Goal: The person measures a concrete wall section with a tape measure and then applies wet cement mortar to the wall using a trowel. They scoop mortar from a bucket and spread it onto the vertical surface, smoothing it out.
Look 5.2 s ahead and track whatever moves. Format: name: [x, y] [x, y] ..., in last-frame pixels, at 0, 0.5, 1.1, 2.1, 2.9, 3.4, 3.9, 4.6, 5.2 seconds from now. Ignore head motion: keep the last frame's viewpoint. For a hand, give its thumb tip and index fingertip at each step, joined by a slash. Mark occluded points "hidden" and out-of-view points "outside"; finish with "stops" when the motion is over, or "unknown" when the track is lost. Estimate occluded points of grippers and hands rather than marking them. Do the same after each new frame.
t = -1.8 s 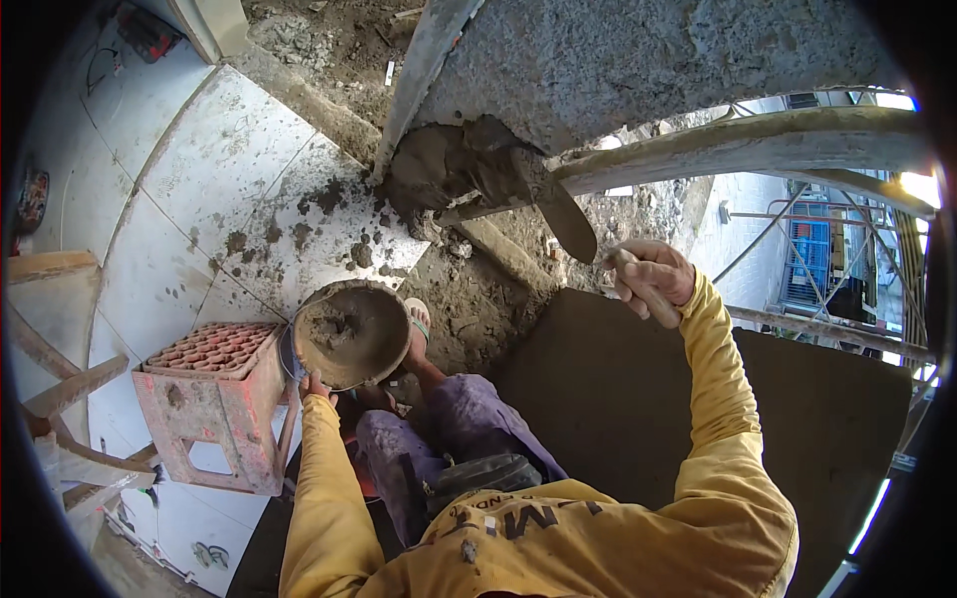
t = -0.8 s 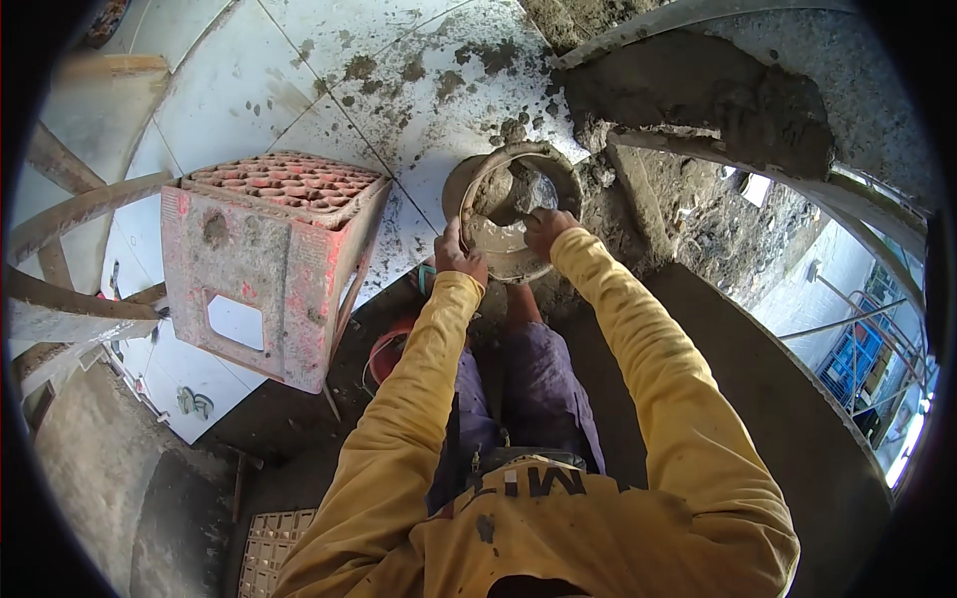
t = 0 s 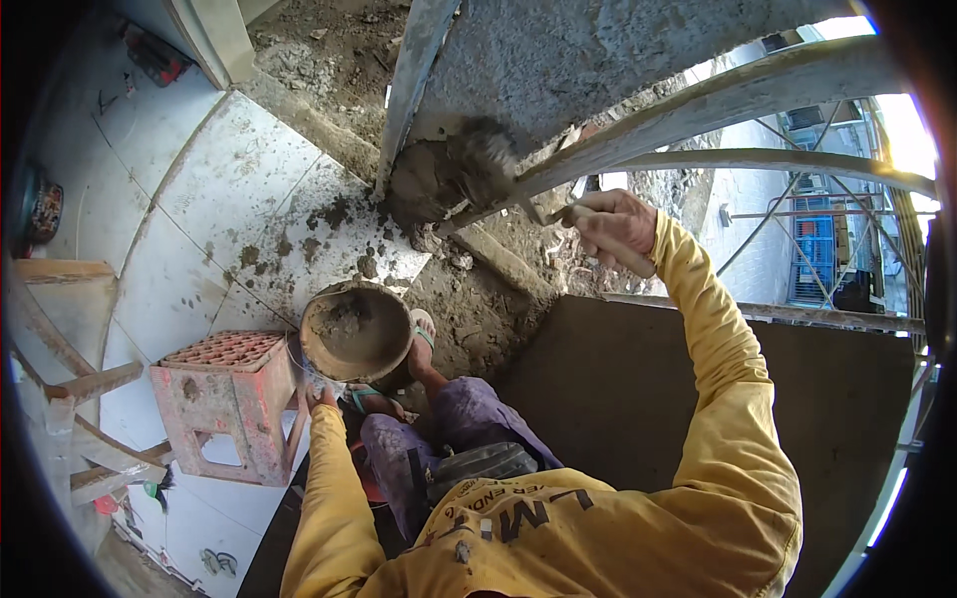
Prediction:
steel trowel with wooden handle: [532, 208] [575, 218] [495, 226] [414, 323] [399, 296] [388, 301] [564, 180] [585, 244] [640, 241]
mortar bucket with wire handle: [356, 333] [351, 333] [350, 333] [355, 338] [378, 318] [352, 329] [355, 332] [352, 331] [380, 316]
left hand: [320, 383]/[304, 381] [325, 401]/[308, 399] [328, 412]/[315, 409] [321, 355]/[310, 359] [363, 340]/[353, 337] [320, 356]/[309, 355] [317, 372]/[300, 372] [322, 360]/[307, 363] [350, 338]/[340, 329]
right hand: [577, 223]/[570, 234] [635, 238]/[611, 251] [510, 291]/[521, 261] [449, 358]/[452, 336] [427, 311]/[424, 297] [428, 312]/[425, 298] [533, 272]/[540, 247] [539, 312]/[558, 289] [592, 320]/[608, 294]

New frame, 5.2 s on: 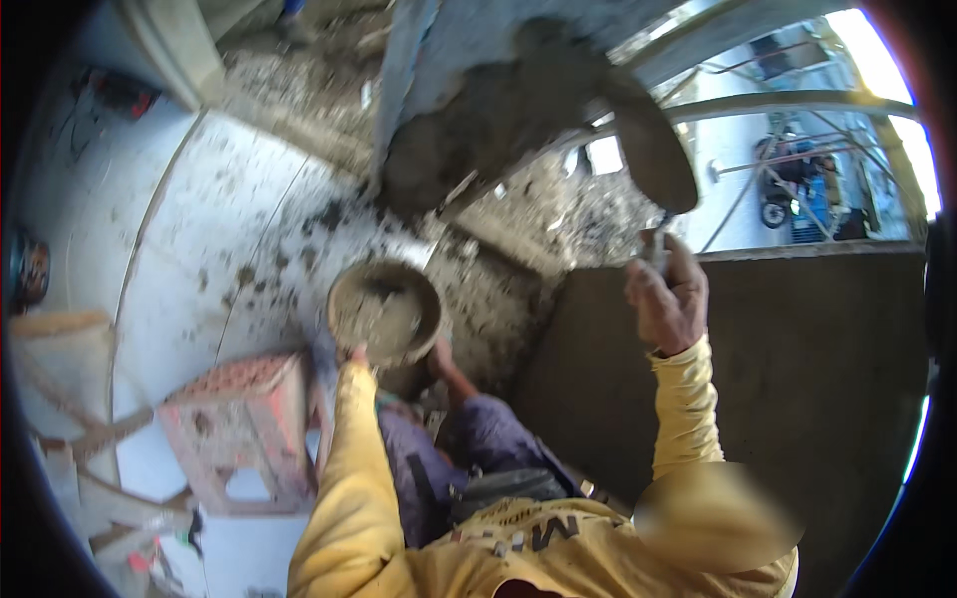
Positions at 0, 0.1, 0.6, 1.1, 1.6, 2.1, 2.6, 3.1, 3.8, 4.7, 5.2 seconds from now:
steel trowel with wooden handle: [664, 172] [616, 216] [431, 343] [404, 326] [551, 138] [634, 69] [649, 120] [698, 31] [422, 418] [494, 350] outside
mortar bucket with wire handle: [384, 314] [382, 310] [389, 362] [375, 376] [272, 472] [226, 475] [231, 465] [236, 480] [333, 473] [362, 429] [245, 483]
left hand: [357, 343]/[345, 336] [345, 347]/[331, 337] [367, 409]/[346, 388] [307, 437]/[279, 399] [226, 550]/[184, 504] [197, 539]/[186, 528] [201, 527]/[191, 513] [210, 538]/[185, 515] [273, 542]/[232, 500] [283, 513]/[242, 464] [220, 548]/[191, 526]
right hand: [630, 264]/[640, 236] [586, 299]/[596, 271] [477, 365]/[471, 347] [465, 362]/[458, 326] [594, 263]/[591, 197] [650, 162]/[618, 143] [639, 219]/[636, 194] [704, 121]/[670, 112] [511, 430]/[493, 406] [576, 373]/[572, 324] [753, 95]/[709, 80]

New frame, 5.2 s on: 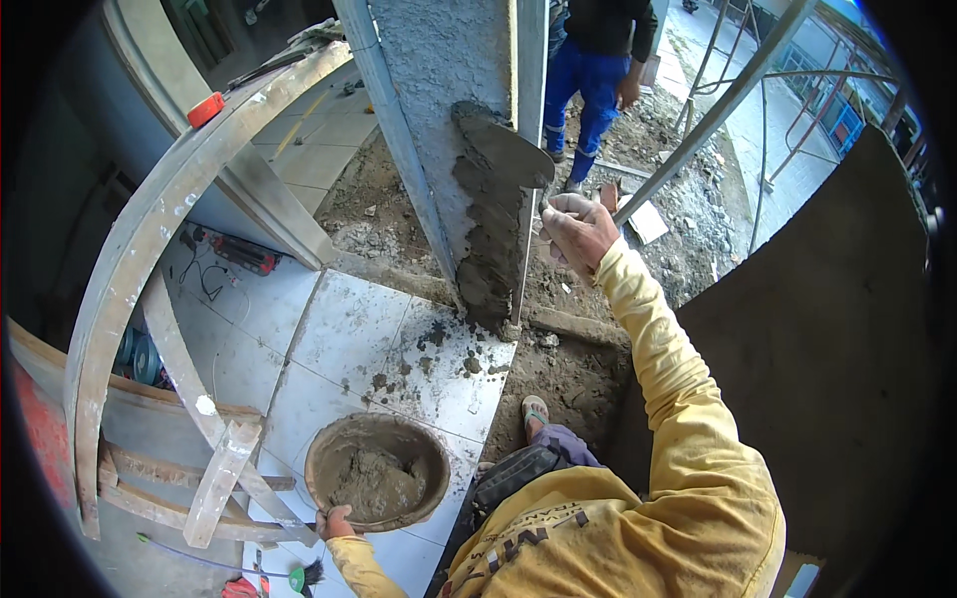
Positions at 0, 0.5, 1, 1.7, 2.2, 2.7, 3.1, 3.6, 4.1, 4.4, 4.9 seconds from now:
steel trowel with wooden handle: [526, 163] [564, 215] [481, 414] [496, 381] [462, 373] [474, 257] [522, 126] [577, 131] [489, 109] [528, 96] [566, 149]
mortar bucket with wire handle: [377, 472] [375, 481] [441, 418] [461, 393] [448, 403] [402, 442] [368, 478] stops
left hand: [343, 508]/[327, 497] [337, 517]/[322, 504] [405, 451]/[394, 434] [428, 431]/[421, 416] [397, 434]/[389, 411] [359, 479]/[346, 461] [336, 511]/[326, 502] stops
right hand: [550, 208]/[545, 208] [573, 281]/[571, 270] [526, 422]/[521, 411] [537, 403]/[534, 382] [505, 391]/[500, 370] [523, 309]/[522, 273] [554, 176]/[547, 178] [600, 196]/[593, 194] [501, 179]/[524, 159] [549, 153]/[549, 159] [573, 217]/[578, 210]

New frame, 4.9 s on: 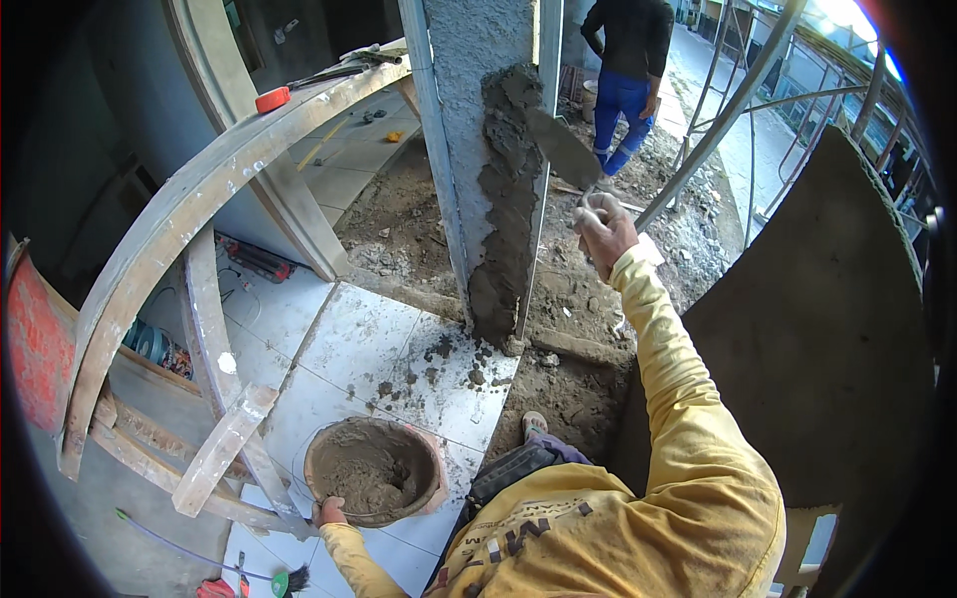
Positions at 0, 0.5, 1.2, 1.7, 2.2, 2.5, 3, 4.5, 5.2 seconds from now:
steel trowel with wooden handle: [571, 158] [521, 107] [474, 146] [413, 447] [420, 485] [417, 477] [418, 434] [423, 478] [455, 362]
left hand: [335, 499]/[325, 492] [336, 500]/[327, 492] [344, 499]/[333, 493] [363, 489]/[356, 487] [352, 492]/[348, 489] [361, 493]/[355, 493] [351, 496]/[342, 485] [358, 487]/[355, 492] [345, 499]/[339, 493]
right hand: [576, 210]/[580, 208] [538, 132]/[549, 135] [504, 213]/[510, 186] [447, 455]/[444, 448] [454, 478]/[450, 474] [446, 471]/[450, 468] [470, 434]/[456, 430] [463, 458]/[457, 455] [496, 358]/[492, 343]

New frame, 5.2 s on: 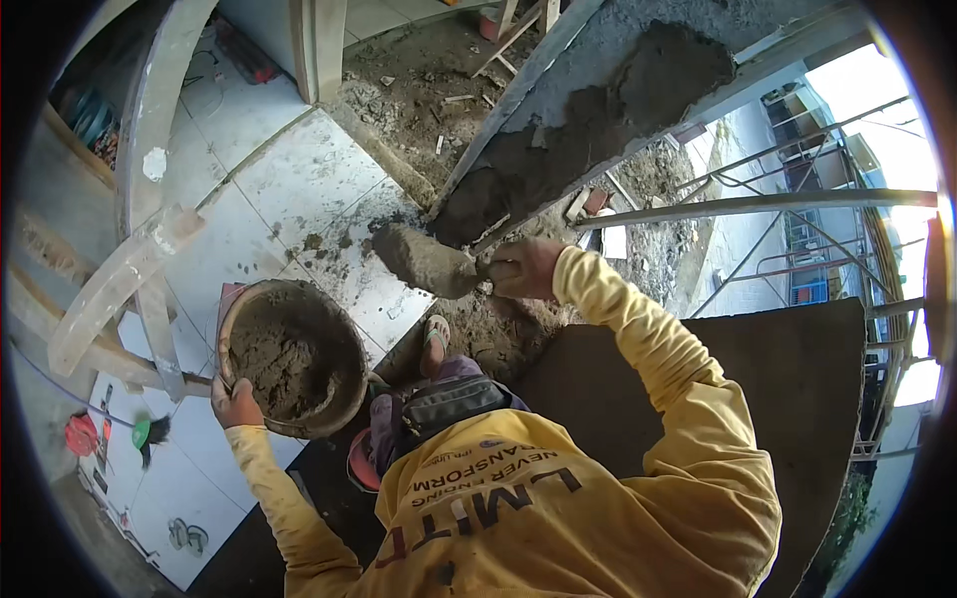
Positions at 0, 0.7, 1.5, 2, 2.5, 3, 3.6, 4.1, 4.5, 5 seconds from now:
steel trowel with wooden handle: [446, 271] [398, 288] [338, 335] [563, 166] [365, 301] [323, 397] [436, 297] [507, 200] [357, 328] [317, 411]
left hand: [239, 379]/[233, 366] [253, 363]/[239, 353] [252, 362]/[242, 355] [245, 369]/[239, 362] [257, 354]/[243, 347] [250, 374]/[244, 371] [228, 362]/[231, 359] [232, 364]/[237, 389] [243, 347]/[242, 353] [229, 369]/[245, 390]
right hand: [499, 292]/[495, 269] [453, 311]/[448, 286] [395, 350]/[385, 334] [599, 191]/[592, 192] [412, 320]/[410, 303] [350, 390]/[339, 380] [480, 320]/[477, 298] [532, 233]/[534, 229] [406, 343]/[399, 324] [340, 395]/[332, 387]

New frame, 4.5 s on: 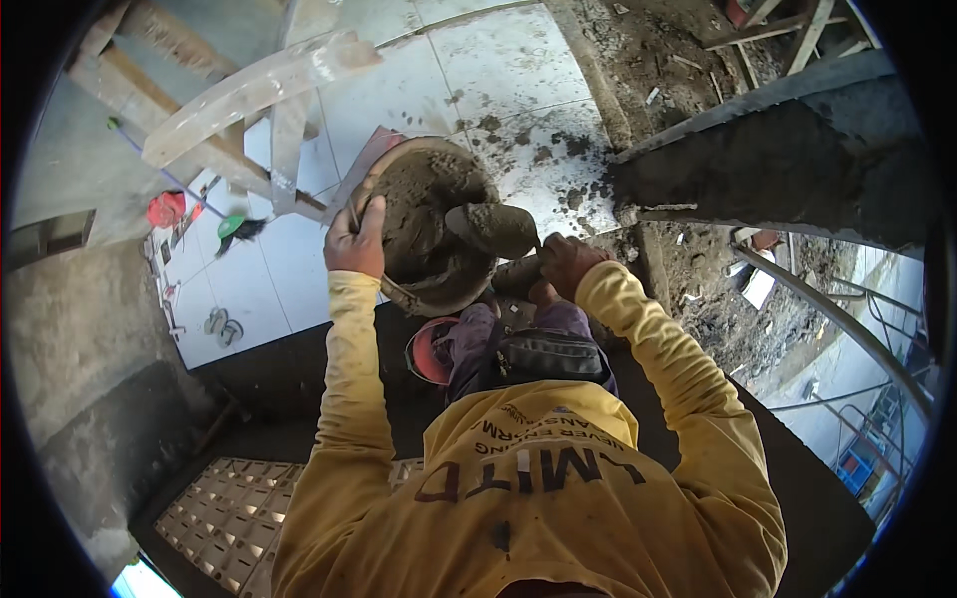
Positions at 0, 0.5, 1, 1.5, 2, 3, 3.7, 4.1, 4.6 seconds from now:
steel trowel with wooden handle: [504, 230] [421, 291] [578, 256] [688, 217] [489, 231] [427, 239] [445, 226] [424, 254] [601, 244]
mortar bucket with wire handle: [423, 226] [411, 235] [414, 232] [407, 236] [428, 233] [412, 246] [419, 236] [420, 232] [404, 240]
left hand: [375, 201]/[371, 204] [349, 216]/[357, 241] [328, 213]/[340, 229] [326, 226]/[331, 222] [365, 218]/[369, 226] [364, 244]/[360, 241] [367, 218]/[365, 230] [365, 210]/[368, 209] [316, 220]/[321, 213]
right hand: [544, 270]/[547, 248] [452, 287]/[449, 275] [594, 304]/[600, 284] [690, 254]/[686, 257] [533, 273]/[539, 254] [459, 279]/[456, 257] [505, 245]/[487, 223] [470, 274]/[456, 253] [614, 287]/[621, 270]

